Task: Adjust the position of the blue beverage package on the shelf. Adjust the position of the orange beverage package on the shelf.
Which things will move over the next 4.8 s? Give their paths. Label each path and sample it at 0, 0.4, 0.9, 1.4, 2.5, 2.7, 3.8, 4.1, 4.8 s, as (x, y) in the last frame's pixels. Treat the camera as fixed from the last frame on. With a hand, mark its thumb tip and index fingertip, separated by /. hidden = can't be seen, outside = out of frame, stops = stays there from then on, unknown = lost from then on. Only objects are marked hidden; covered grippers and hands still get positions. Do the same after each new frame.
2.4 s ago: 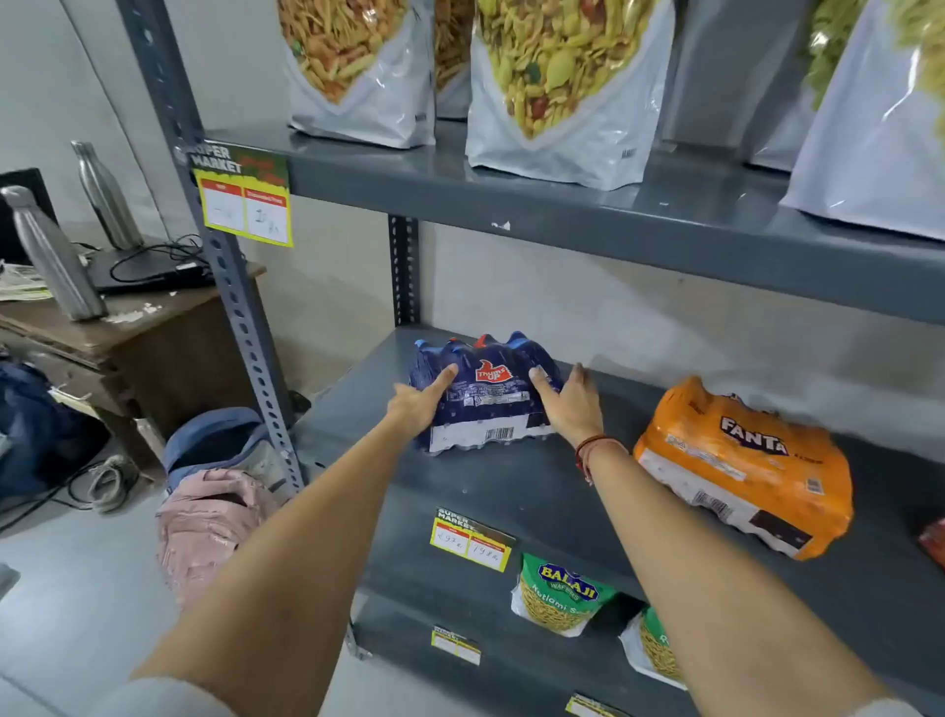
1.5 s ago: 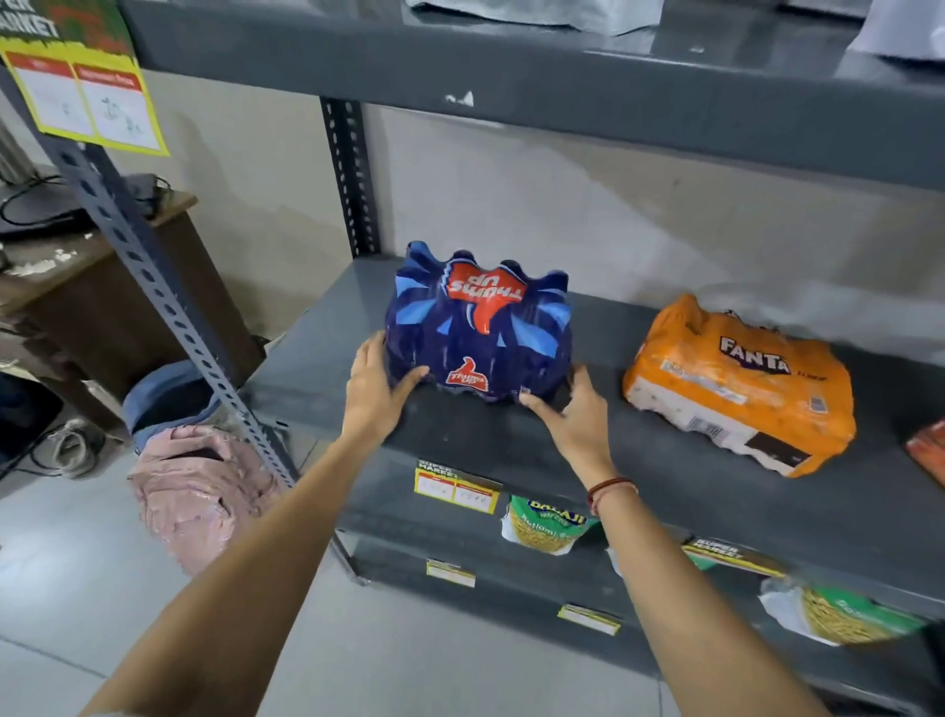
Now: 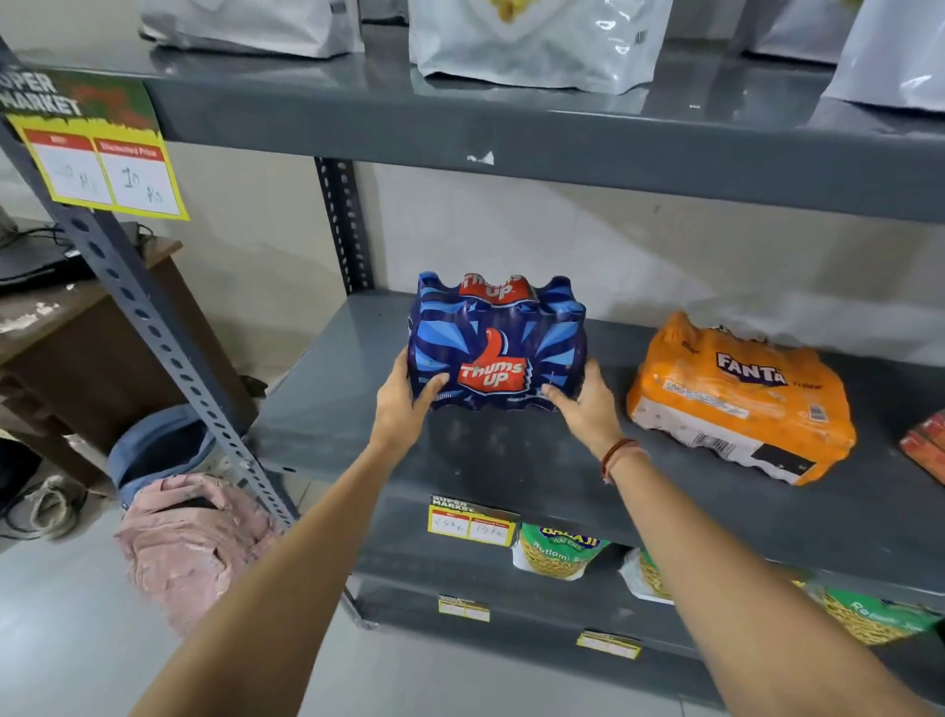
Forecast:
blue Thums Up bottle pack: (496, 343) (478, 341) (443, 380) (432, 391) (427, 397) stops
orange Fanta bottle pack: (741, 398) (741, 398) (741, 398) (741, 398) (741, 398) (738, 393) (722, 415) (734, 417) (759, 404)
left hand: (443, 373)/(421, 349) (425, 369)/(404, 344) (380, 414)/(365, 383) (370, 428)/(355, 395) (607, 509)/(611, 501) (666, 429)/(657, 413) (675, 466)/(624, 422) (887, 559)/(750, 467) (664, 430)/(644, 409)
right hand: (539, 388)/(567, 358) (520, 389)/(555, 360) (486, 438)/(525, 409) (483, 452)/(521, 420) (680, 432)/(696, 414) (795, 417)/(814, 409) (840, 468)/(859, 438) (903, 395)/(821, 394) (763, 497)/(759, 457)

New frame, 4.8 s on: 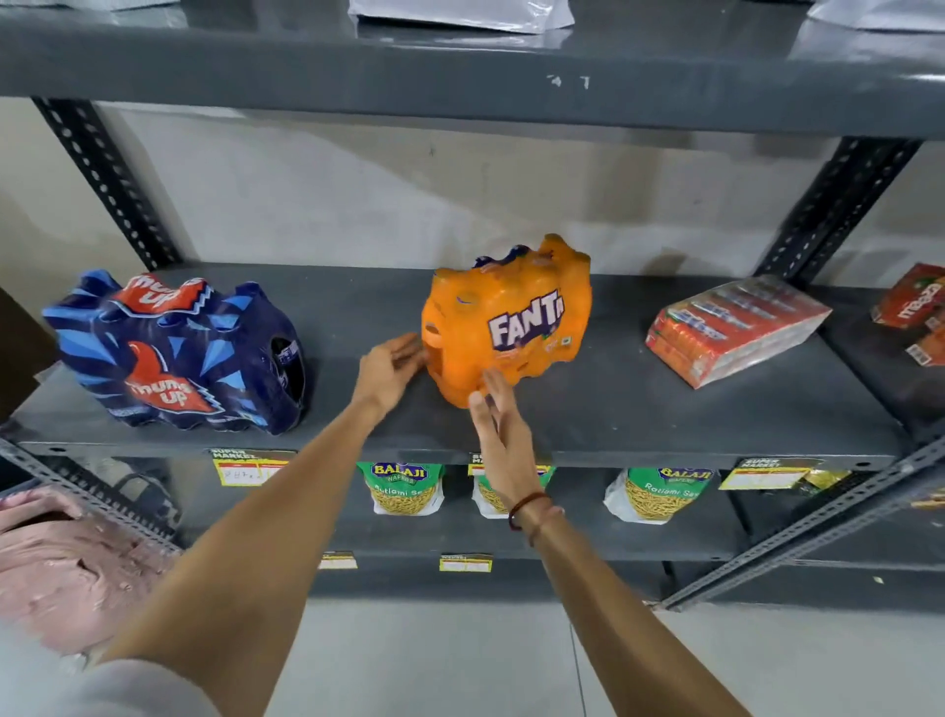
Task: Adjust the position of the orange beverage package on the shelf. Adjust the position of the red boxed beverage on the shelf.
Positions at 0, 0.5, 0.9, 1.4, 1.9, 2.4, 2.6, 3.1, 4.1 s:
orange Fanta bottle pack: (506, 321) (508, 321) (493, 339) (450, 362) (448, 363) stops
red Maaza carton multipack: (735, 328) (735, 328) (735, 328) (735, 328) (735, 328) (735, 328) (735, 328) (699, 334) (698, 346)
left hand: (428, 356)/(420, 341) (465, 365)/(435, 339) (437, 378)/(413, 349) (388, 408)/(370, 374) (389, 409)/(366, 377) (449, 428)/(427, 391) (588, 421)/(584, 391) (702, 341)/(654, 332) (707, 355)/(674, 306)
right hand: (469, 393)/(486, 363) (555, 322)/(583, 313) (540, 367)/(579, 350) (503, 399)/(545, 373) (505, 399)/(541, 371) (568, 380)/(593, 361) (671, 356)/(684, 348) (778, 323)/(812, 319) (784, 359)/(836, 352)

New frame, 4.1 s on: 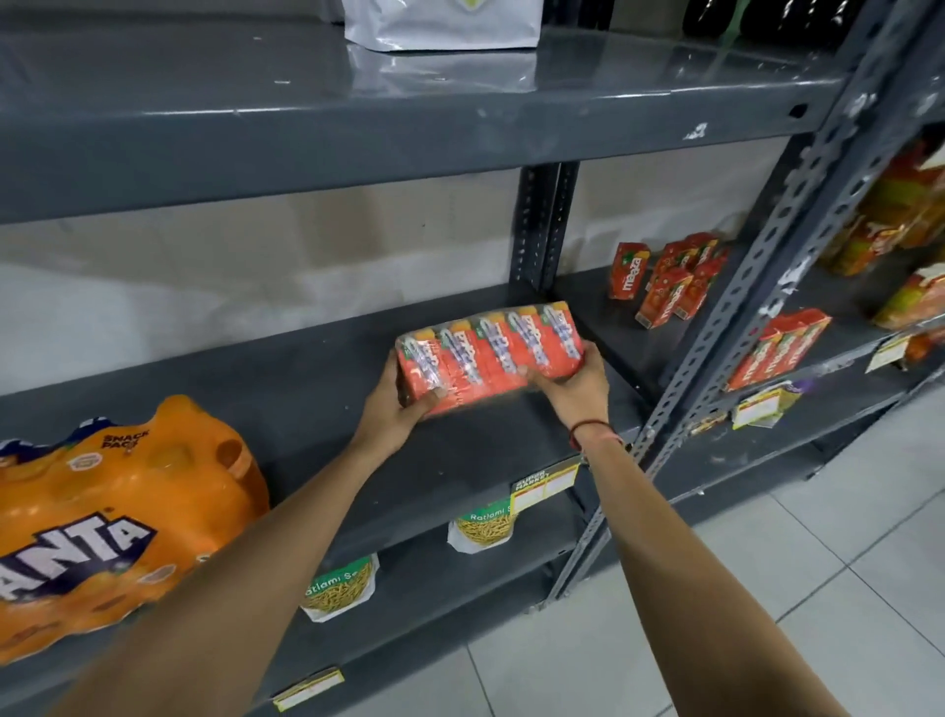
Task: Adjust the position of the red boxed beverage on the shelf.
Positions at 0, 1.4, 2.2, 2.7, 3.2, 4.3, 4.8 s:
red Maaza carton multipack: (489, 356) (460, 387) (426, 378) (448, 402) (451, 408) (522, 386) (538, 376)
left hand: (447, 392)/(411, 345) (446, 480)/(427, 440) (391, 450)/(337, 413) (379, 489)/(342, 441) (377, 504)/(353, 482) (470, 469)/(441, 444) (426, 507)/(405, 474)
right hand: (521, 371)/(565, 349) (489, 482)/(466, 470) (462, 334)/(485, 330) (495, 392)/(517, 395) (501, 418)/(528, 408) (590, 387)/(612, 382) (571, 422)/(604, 412)

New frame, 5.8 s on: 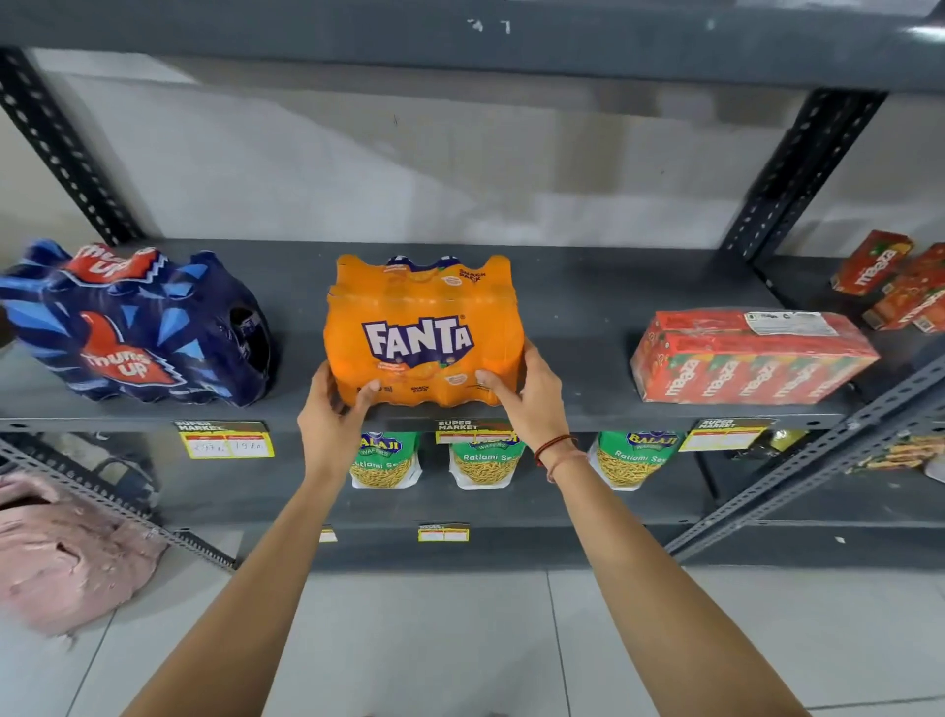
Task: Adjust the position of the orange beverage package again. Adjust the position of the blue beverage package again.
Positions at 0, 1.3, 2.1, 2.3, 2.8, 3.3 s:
blue Thums Up bottle pack: (139, 327) (139, 327) (142, 326) (160, 326) (193, 329) (200, 332)
orange Fanta bottle pack: (424, 331) (485, 329) stops
left hand: (376, 380)/(345, 358) (360, 390)/(352, 377) (120, 388)/(70, 350) (119, 386)/(80, 355) (142, 388)/(112, 360) (145, 394)/(115, 369)
right hand: (478, 368)/(507, 341) (513, 393)/(536, 378) (201, 380)/(244, 346) (222, 377)/(260, 344) (258, 379)/(290, 345) (270, 386)/(305, 353)

